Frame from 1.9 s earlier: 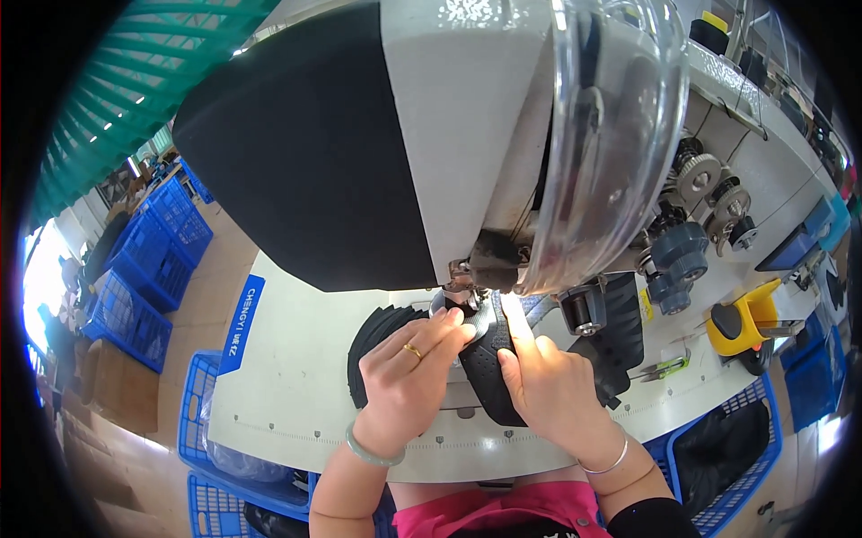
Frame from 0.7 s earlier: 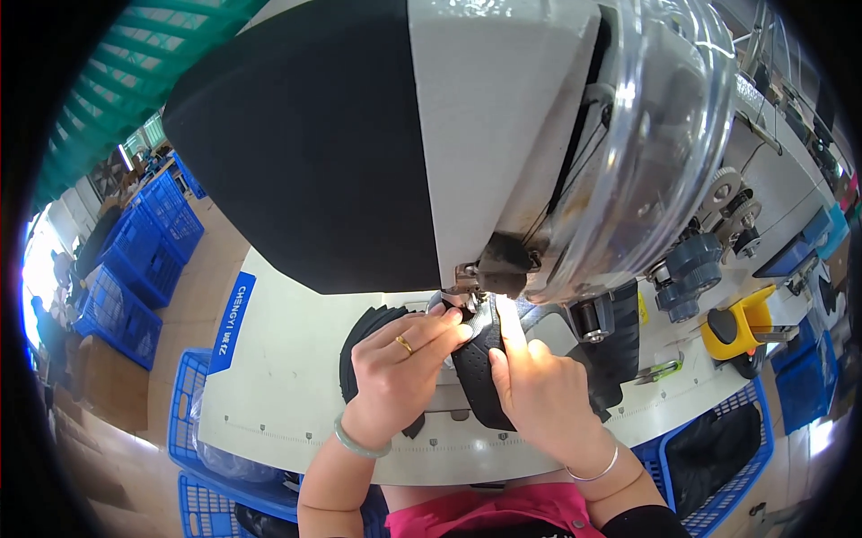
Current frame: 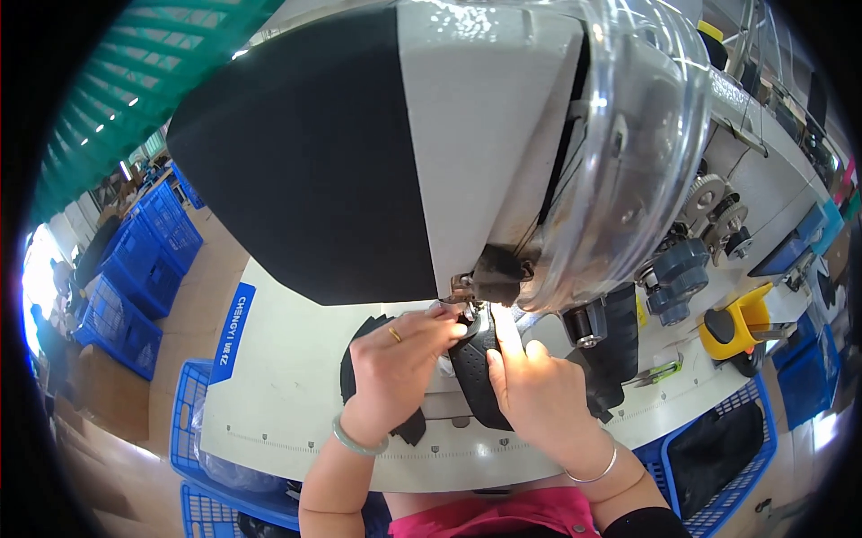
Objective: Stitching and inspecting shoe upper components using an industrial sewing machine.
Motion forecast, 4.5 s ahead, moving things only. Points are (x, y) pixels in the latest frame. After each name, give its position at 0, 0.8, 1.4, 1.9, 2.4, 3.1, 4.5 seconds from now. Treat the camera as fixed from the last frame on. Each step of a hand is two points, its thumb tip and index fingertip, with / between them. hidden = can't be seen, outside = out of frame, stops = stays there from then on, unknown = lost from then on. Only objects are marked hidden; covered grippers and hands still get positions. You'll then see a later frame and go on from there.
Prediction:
black shoe upper with textured toe cap: (478, 373) (479, 371) (487, 372) (499, 366) (517, 364) (515, 353) (499, 326)
left hand: (446, 339)/(457, 327) (443, 342)/(457, 331) (442, 339)/(457, 326) (446, 332)/(452, 321) (452, 341)/(461, 329) (454, 341)/(464, 328) (467, 364)/(466, 331)
right hand: (489, 358)/(507, 369) (491, 350)/(511, 371) (493, 341)/(514, 362) (493, 339)/(511, 336) (498, 328)/(505, 308) (491, 305)/(500, 298) (520, 339)/(496, 315)

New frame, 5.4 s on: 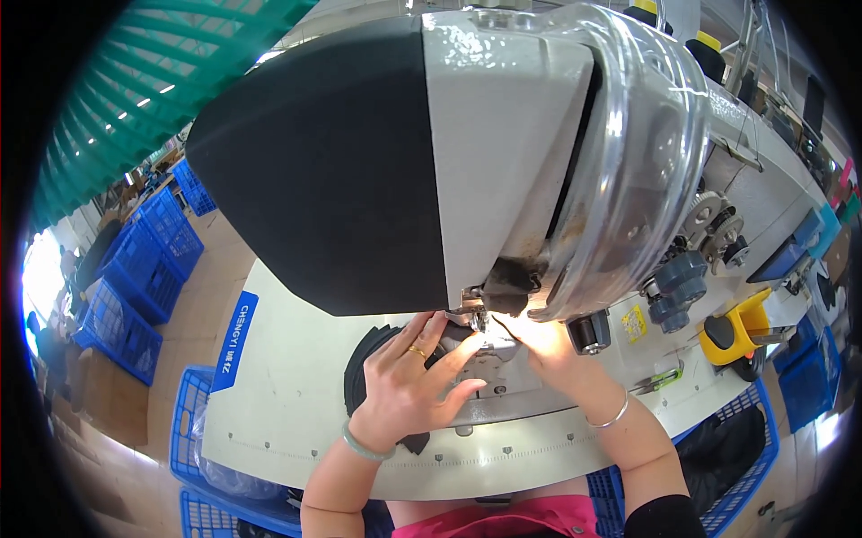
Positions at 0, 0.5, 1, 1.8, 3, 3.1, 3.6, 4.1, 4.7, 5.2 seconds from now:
black shoe upper with textured toe cap: (504, 330) (509, 329) (497, 371) (465, 465) (482, 462) (481, 460) (481, 459) (486, 466) (486, 461) (481, 472)
left hand: (478, 379)/(475, 340) (446, 358)/(451, 328) (275, 224)/(291, 208) (460, 415)/(466, 424) (463, 417)/(483, 409) (461, 415)/(483, 407) (462, 427)/(480, 406) (467, 463)/(473, 441) (430, 417)/(461, 406) (445, 434)/(476, 413)
right hand: (514, 342)/(505, 325) (519, 335)/(513, 323) (522, 325)/(520, 311) (501, 432)/(478, 425) (496, 384)/(482, 412) (496, 381)/(483, 411) (486, 379)/(473, 406) (486, 388)/(478, 422) (514, 371)/(490, 402) (504, 399)/(505, 424)

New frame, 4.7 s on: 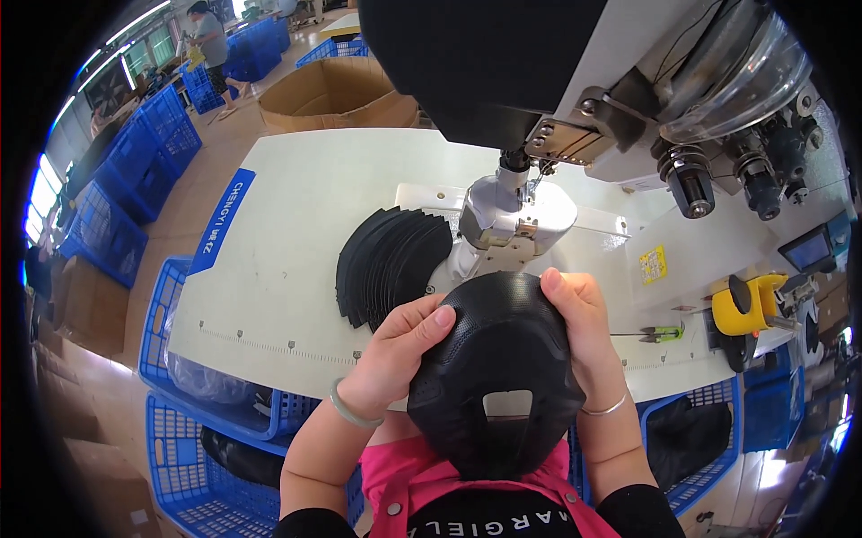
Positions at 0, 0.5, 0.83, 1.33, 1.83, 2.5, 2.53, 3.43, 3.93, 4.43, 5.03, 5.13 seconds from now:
black shoe upper with textured toe cap: (498, 370) (493, 382) (494, 375) (494, 374) (450, 349) (405, 374) (404, 374) (385, 377) (376, 379) (380, 379) (406, 383) (419, 386)
left hand: (445, 306)/(479, 300) (464, 326)/(498, 310) (455, 298)/(495, 300) (485, 317)/(505, 310) (414, 357)/(392, 276) (401, 434)/(494, 405) (401, 437)/(494, 408) (402, 456)/(505, 443) (403, 462)/(509, 452) (414, 446)/(506, 429) (436, 427)/(492, 404) (440, 422)/(487, 396)
right hand: (549, 269)/(514, 301) (534, 297)/(524, 331) (538, 276)/(517, 316) (532, 298)/(506, 303) (543, 255)/(481, 254) (460, 297)/(469, 306) (459, 298)/(468, 307) (456, 308)/(471, 318) (454, 314)/(473, 326) (451, 322)/(467, 323) (448, 311)/(462, 299) (448, 308)/(463, 297)

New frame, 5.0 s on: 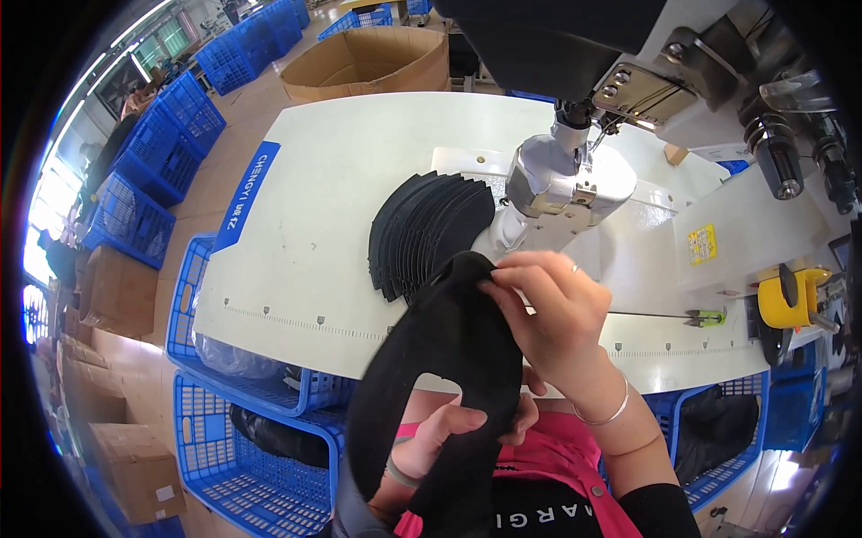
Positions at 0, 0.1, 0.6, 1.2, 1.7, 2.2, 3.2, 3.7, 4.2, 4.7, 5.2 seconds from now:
black shoe upper with textured toe cap: (444, 363) (458, 366) (499, 399) (348, 390) (322, 346) (339, 348) outside outside outside hidden hidden
left hand: (475, 412)/(534, 386) (479, 406)/(529, 377) (450, 388)/(482, 378) (370, 395)/(388, 347) (308, 346)/(252, 331) (326, 358)/(271, 359) outside outside unknown
right hand: (491, 284)/(508, 272) (492, 281)/(509, 269) (484, 288)/(498, 276) (489, 350)/(477, 310) (530, 389)/(486, 368) (514, 362)/(486, 335) (529, 315)/(486, 263) unknown

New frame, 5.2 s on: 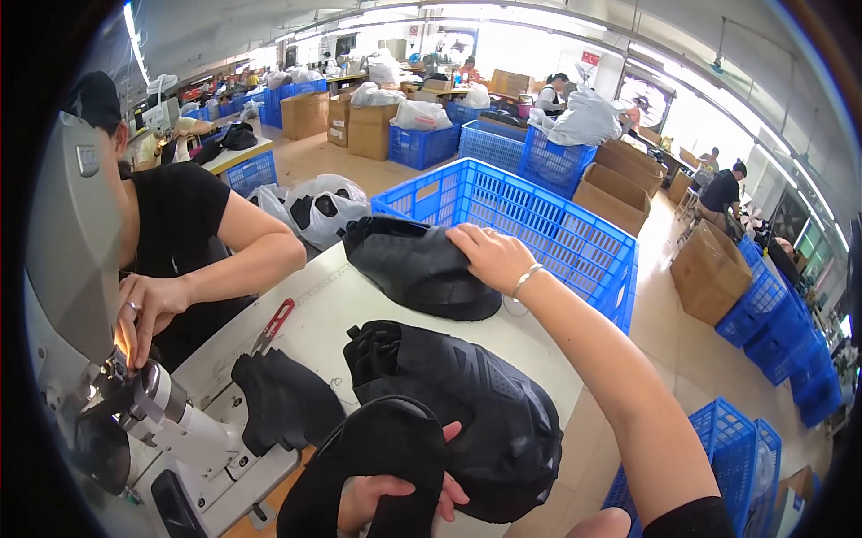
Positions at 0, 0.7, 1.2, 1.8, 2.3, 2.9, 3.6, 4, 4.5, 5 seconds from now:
black shoe upper with textured toe cap: (370, 457) (376, 461) (431, 518) (444, 525) outside (447, 537) (464, 536) (422, 505) (414, 443) (429, 440)
black shoe upper: (420, 265) (479, 170) (440, 366) (436, 393) (426, 402) (435, 422) (446, 424) (586, 359) (475, 514) (455, 514)
left hand: (406, 491)/(444, 434) (410, 493)/(450, 430) (445, 530)/(432, 433) outside/(438, 453) (427, 509)/(440, 486) outside/(466, 486) outside/(487, 497) (398, 533)/(392, 467) (408, 487)/(417, 418) (409, 477)/(421, 466)
right hand: (470, 256)/(452, 229) (564, 230)/(539, 224) (563, 384)/(538, 355) (549, 390)/(529, 361) (545, 385)/(522, 355) (557, 385)/(536, 347) (562, 385)/(544, 341) (671, 279)/(655, 264) (440, 450)/(464, 442) (463, 450)/(478, 449)

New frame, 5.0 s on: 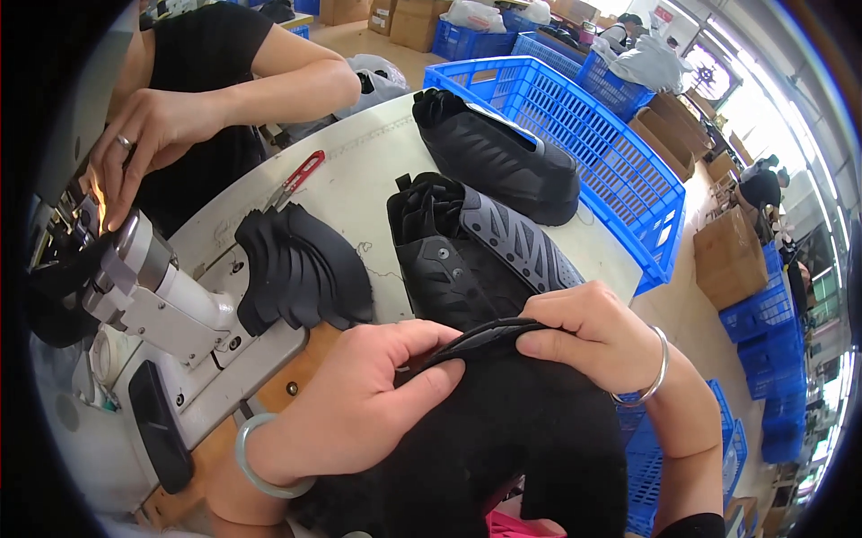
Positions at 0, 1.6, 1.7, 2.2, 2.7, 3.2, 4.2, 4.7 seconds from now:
black shoe upper with textured toe cap: (485, 327) (498, 321) (499, 321) (499, 320) (483, 311) (479, 302) (516, 418) (508, 422)
black shoe upper: (505, 430) (516, 418) (516, 419) (516, 420) (511, 417) (502, 411) (450, 455) (445, 447)
black shoe upper: (498, 159) (498, 159) (498, 159) (498, 159) (498, 159) (488, 148) (550, 287) (537, 268)
left hand: (457, 374)/(469, 361) (466, 357)/(477, 334) unknown
right hand: (525, 346)/(536, 348) (553, 348)/(584, 347) (553, 348)/(583, 347) (554, 341)/(580, 348) (550, 230)/(555, 247) (508, 148)/(521, 110) (699, 172)/(600, 205) (655, 309)/(644, 280)

